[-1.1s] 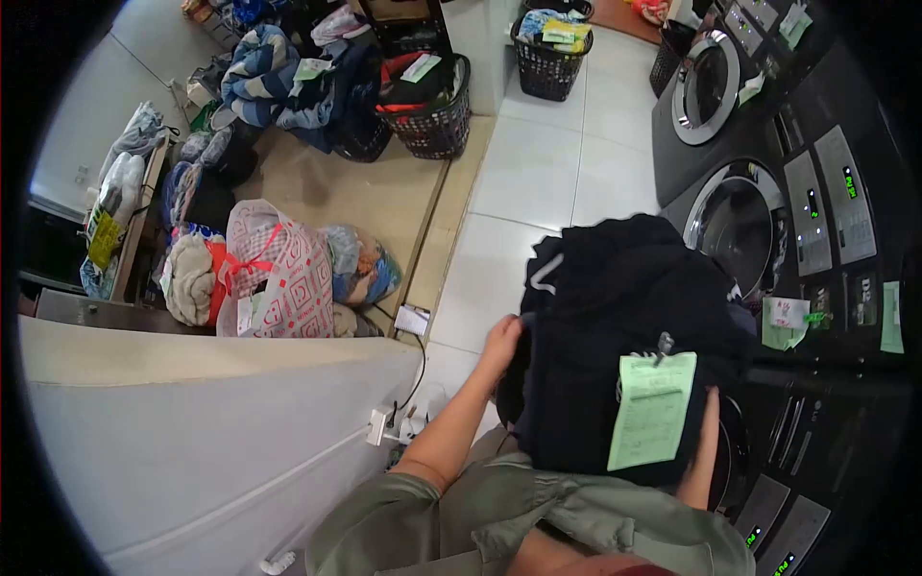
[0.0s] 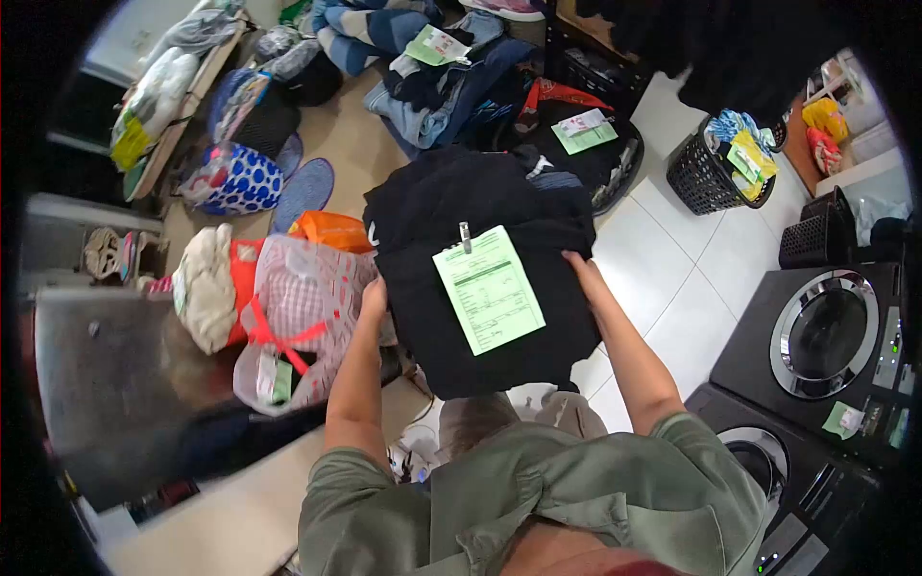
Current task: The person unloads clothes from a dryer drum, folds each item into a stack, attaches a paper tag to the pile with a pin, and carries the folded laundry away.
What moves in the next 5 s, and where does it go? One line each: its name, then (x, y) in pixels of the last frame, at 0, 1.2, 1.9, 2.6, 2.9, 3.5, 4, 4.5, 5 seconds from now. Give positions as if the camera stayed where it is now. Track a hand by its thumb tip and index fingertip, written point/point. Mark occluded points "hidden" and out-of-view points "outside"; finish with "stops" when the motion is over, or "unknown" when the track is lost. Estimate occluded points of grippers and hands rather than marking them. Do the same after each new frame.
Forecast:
basket of folded black clothes with green tag: (483, 266) (407, 235) (407, 235) (444, 231) (445, 223) (397, 237) (403, 230) (409, 223) (408, 202)
black basket with dark clothes and orange bag: (573, 148) (585, 170) (711, 215) (676, 176) stops
basket of folded jeans and blue clothes: (449, 84) (449, 84) (449, 84) (449, 84) (443, 85) (459, 106) (542, 138) (558, 142) (558, 142)
left hand: (382, 270)/(395, 277) (548, 201)/(537, 200) (668, 240)/(662, 235) (467, 267)/(483, 265) (461, 257)/(469, 250) (383, 270)/(396, 271) (387, 279)/(401, 277) (364, 276)/(378, 278) (369, 248)/(378, 248)
right hand: (565, 252)/(563, 257) (630, 211)/(630, 212) (719, 276)/(718, 280) (578, 194)/(577, 203) (497, 99)/(495, 105) (504, 110)/(504, 111) (604, 168)/(594, 172) (584, 259)/(584, 263) (443, 233)/(447, 243)

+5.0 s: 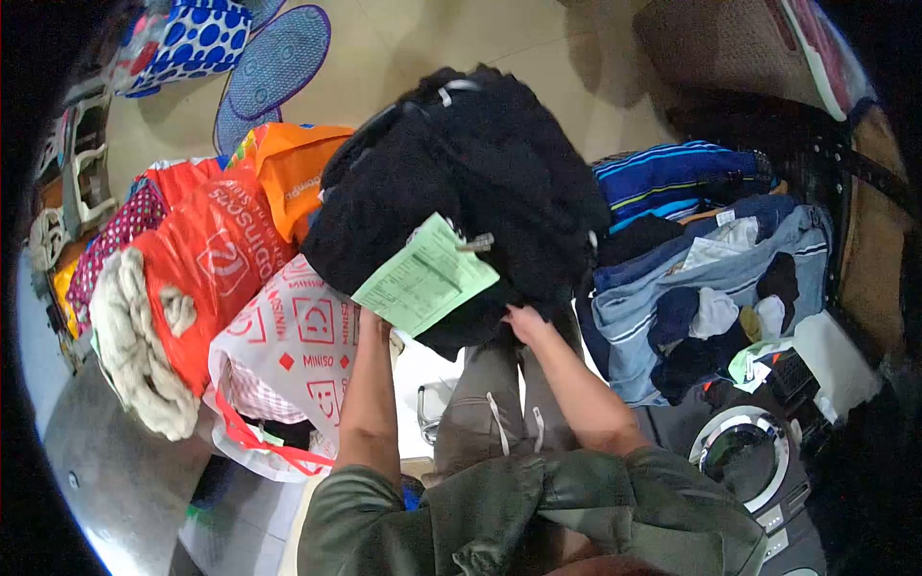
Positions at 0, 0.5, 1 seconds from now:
basket of folded black clothes with green tag: (458, 209) (566, 76) (660, 38)
left hand: (376, 270)/(389, 263) (480, 106)/(480, 106) (546, 101)/(509, 77)
right hand: (499, 296)/(497, 296) (634, 130)/(624, 121) (650, 389)/(634, 353)

